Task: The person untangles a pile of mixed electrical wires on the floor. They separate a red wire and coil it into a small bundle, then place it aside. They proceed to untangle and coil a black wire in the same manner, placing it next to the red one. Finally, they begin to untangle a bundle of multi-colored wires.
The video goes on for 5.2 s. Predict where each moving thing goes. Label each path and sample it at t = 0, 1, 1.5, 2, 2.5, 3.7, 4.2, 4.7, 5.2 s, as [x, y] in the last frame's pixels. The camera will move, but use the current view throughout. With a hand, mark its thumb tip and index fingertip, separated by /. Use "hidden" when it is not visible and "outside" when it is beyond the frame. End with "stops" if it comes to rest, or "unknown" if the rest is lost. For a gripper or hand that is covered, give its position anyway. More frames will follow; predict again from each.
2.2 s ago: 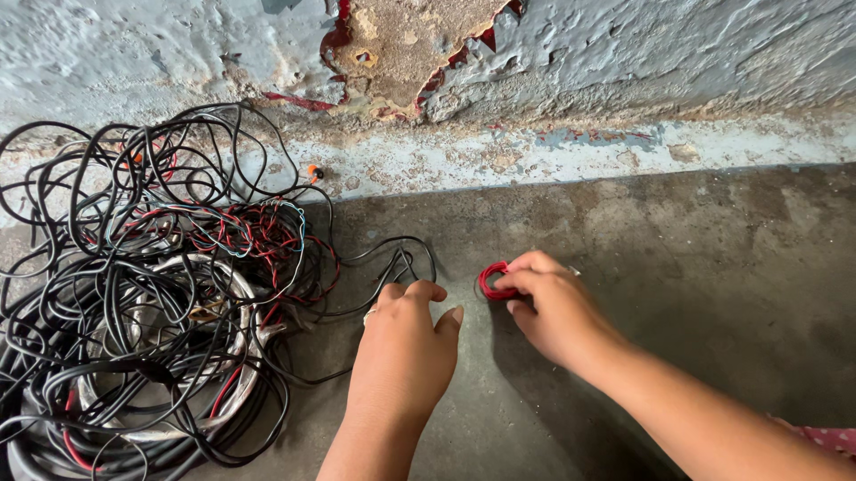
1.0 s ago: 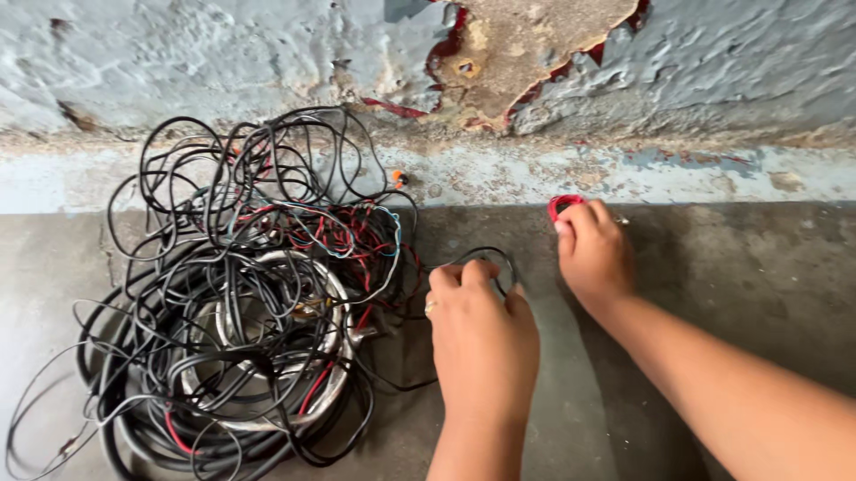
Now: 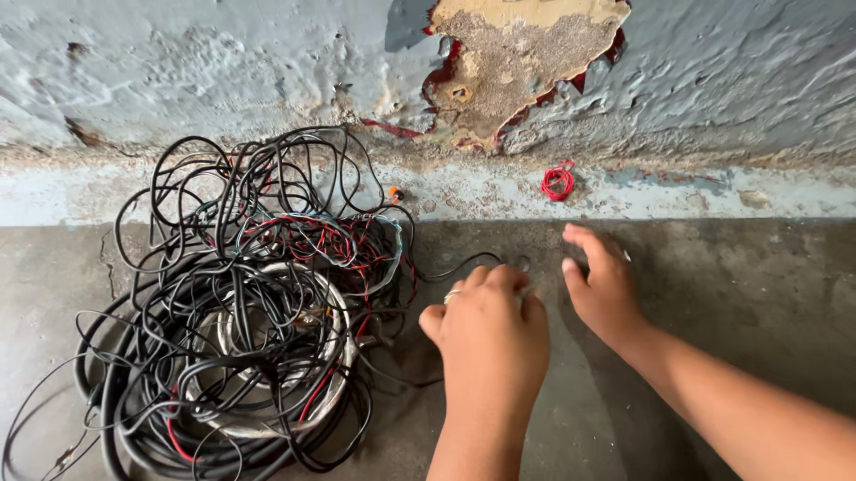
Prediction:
long thin black wire: [484, 259] [564, 311] [571, 280] [609, 324] [577, 267] [586, 299] [568, 290] [565, 263] [581, 310]
left hand: [528, 296]/[521, 285] [494, 317]/[506, 296] [485, 285]/[466, 299] [580, 336]/[573, 334] [546, 296]/[518, 291] [526, 313]/[510, 322] [559, 304]/[523, 309] [482, 268]/[466, 271] [580, 311]/[557, 315]
right hand: [567, 261]/[567, 233] [640, 285]/[620, 288] [654, 274]/[638, 278] [595, 375]/[551, 305] [651, 265]/[622, 262] [655, 288]/[617, 242] [595, 297]/[581, 291] [639, 265]/[633, 262] [580, 323]/[568, 288]

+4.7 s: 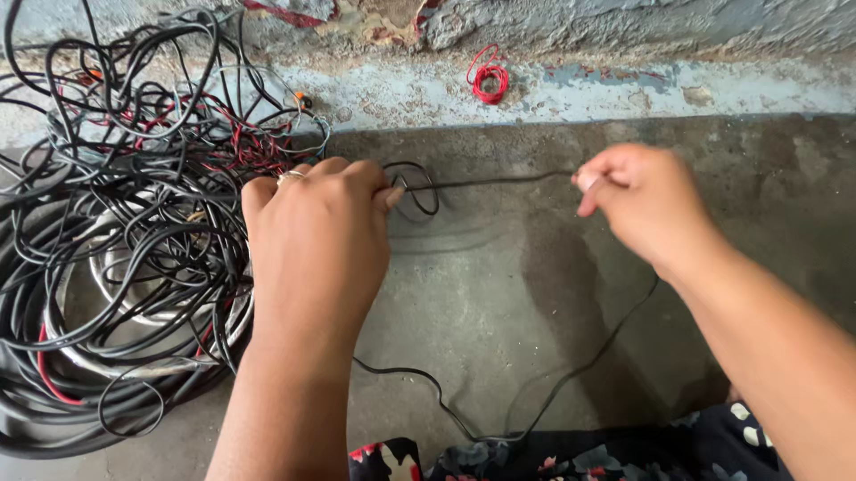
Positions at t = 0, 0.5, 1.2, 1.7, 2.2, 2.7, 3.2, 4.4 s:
long thin black wire: [495, 179] [505, 230] [520, 170] [522, 244] [539, 125] [480, 205] [497, 211] [458, 236]
left hand: [393, 189]/[377, 193] [502, 230]/[477, 237] [455, 209]/[430, 229] [505, 248]/[459, 254] [375, 176]/[361, 173] [447, 227]/[435, 241] [464, 232]/[413, 188] [415, 230]/[416, 231]
right hand: [578, 179]/[573, 176] [507, 245]/[494, 206] [573, 211]/[563, 212] [505, 258]/[491, 242] [693, 112]/[662, 125] [527, 245]/[499, 197] [530, 224]/[517, 222] [487, 257]/[480, 247]

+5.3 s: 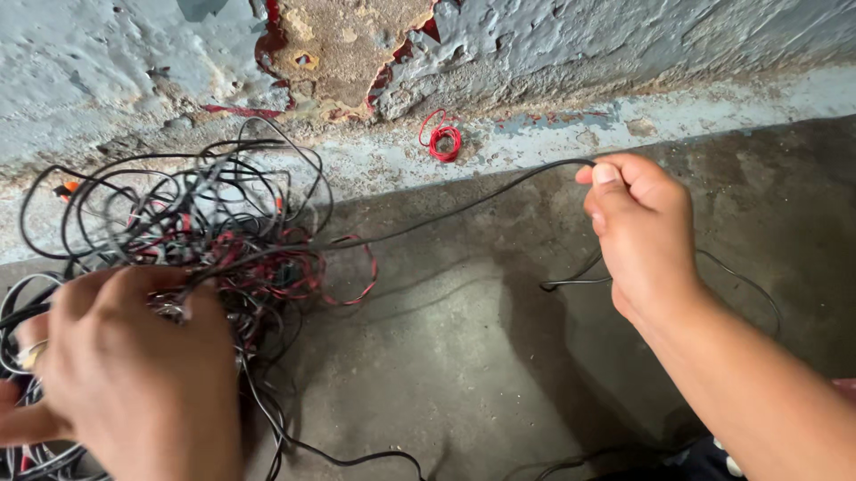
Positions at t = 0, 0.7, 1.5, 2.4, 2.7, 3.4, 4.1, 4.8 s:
long thin black wire: [481, 199] [408, 290] [546, 298] [498, 382] [500, 383] [429, 302] [512, 224] [451, 317]
tangled pile of mixed wires: [181, 261] [159, 302] [166, 282] [148, 312] [148, 312] [148, 312] [151, 291] [156, 307]
left hand: [198, 305]/[172, 287] [382, 297]/[373, 289] [225, 302]/[248, 285] [246, 379]/[213, 388] [291, 391]/[273, 375] [398, 329]/[373, 267] [302, 278]/[291, 280] [439, 334]/[428, 308]
right hand: [598, 172]/[580, 182] [437, 327]/[426, 226] [524, 218]/[509, 234] [457, 305]/[430, 309] [455, 308]/[427, 311] [459, 321]/[422, 298] [596, 189]/[629, 219] [449, 326]/[418, 305]

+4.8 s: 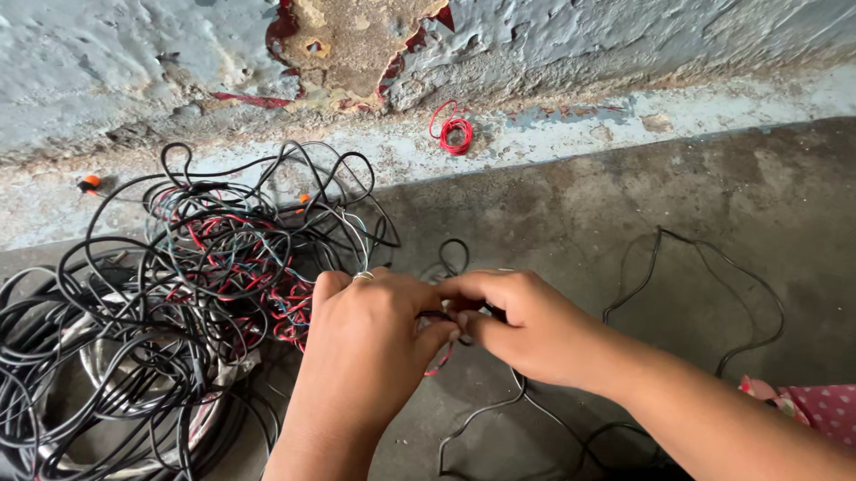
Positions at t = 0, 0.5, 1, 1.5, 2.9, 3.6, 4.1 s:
long thin black wire: [461, 314] [431, 289] [507, 188] [423, 300] [547, 359] [499, 373] [474, 405]
tangled pile of mixed wires: [181, 301] [181, 301] [147, 269] [191, 259] [183, 275] [184, 275] [187, 292]
left hand: [450, 331]/[439, 305] [399, 307]/[381, 281] [269, 290]/[203, 275] [228, 261]/[205, 250] [131, 315]/[51, 281] [195, 294]/[163, 314] [367, 275]/[322, 279]
right hand: [459, 323]/[429, 302] [461, 287]/[455, 298] [583, 189]/[558, 206] [453, 304]/[425, 295] [515, 275]/[510, 290] [505, 308]/[500, 303] [474, 315]/[464, 300]

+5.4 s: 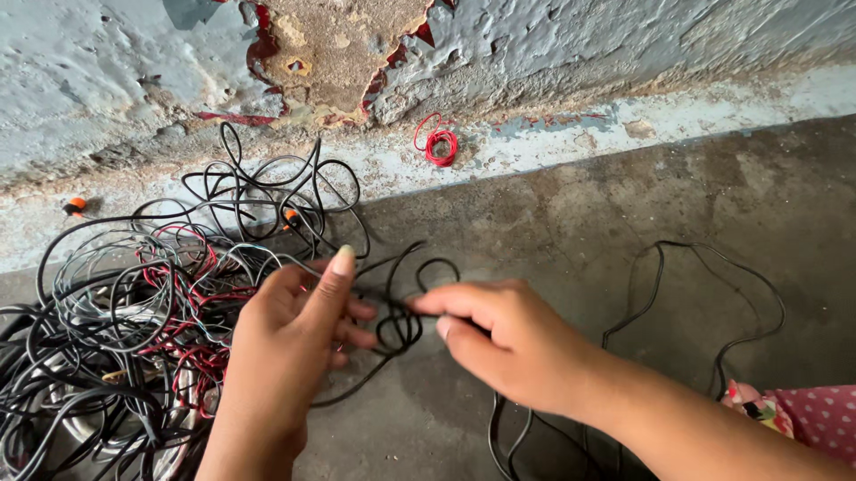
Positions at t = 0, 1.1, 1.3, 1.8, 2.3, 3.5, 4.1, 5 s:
long thin black wire: [408, 314] [478, 214] [444, 264] [431, 313] [543, 307] [445, 310] [446, 359] [541, 320]
tangled pile of mixed wires: [147, 321] [147, 321] [147, 321] [147, 321] [125, 363] [136, 327] [136, 327] [133, 312]
left hand: [344, 257]/[351, 294] outside [36, 281]/[88, 289] [348, 305]/[308, 256] [364, 343]/[324, 308] [375, 328]/[347, 331] [401, 352]/[392, 331] [298, 348]/[245, 293]
right hand: [444, 325]/[421, 310] [538, 211]/[528, 210] [484, 257]/[499, 270] [455, 308]/[482, 331] [618, 174]/[620, 174] [429, 352]/[422, 263] [402, 379]/[421, 361] [543, 198]/[547, 228]

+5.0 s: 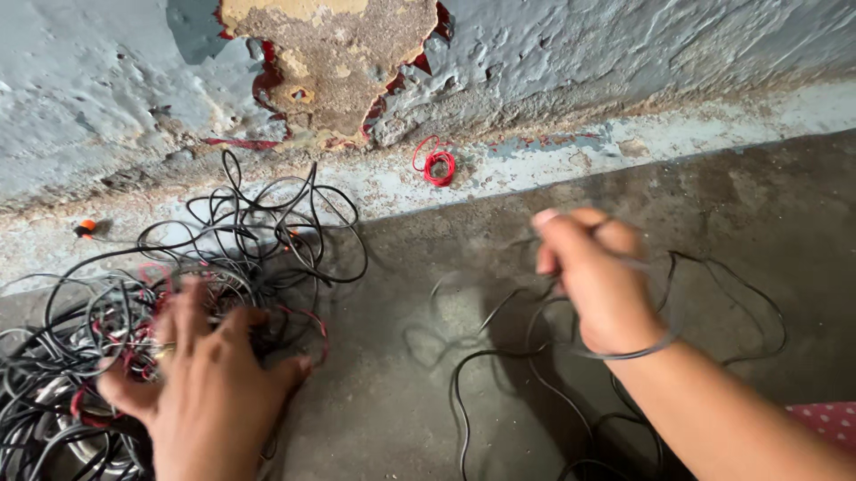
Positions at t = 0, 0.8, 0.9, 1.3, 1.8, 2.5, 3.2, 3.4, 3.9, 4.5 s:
long thin black wire: [542, 341] [541, 361] [569, 381] [597, 407] [565, 404] [576, 331] [598, 340] [599, 340] [586, 344] [577, 346]
tangled pile of mixed wires: [147, 334] [154, 384] stops
left hand: [304, 368]/[254, 313] [445, 390]/[389, 274] [504, 418]/[475, 353] [460, 378]/[445, 385] [482, 367]/[473, 368] [388, 331]/[405, 333] [484, 360]/[485, 374] [470, 338]/[492, 356] [419, 328]/[464, 346] [341, 331]/[384, 317]
right hand: [541, 220]/[546, 250] [554, 356]/[550, 348] [583, 362]/[568, 353] [618, 314]/[590, 273] [551, 346]/[524, 330] [477, 392]/[476, 361] [493, 350]/[485, 316] [487, 352]/[479, 330] [497, 397]/[443, 342] [482, 410]/[441, 363]

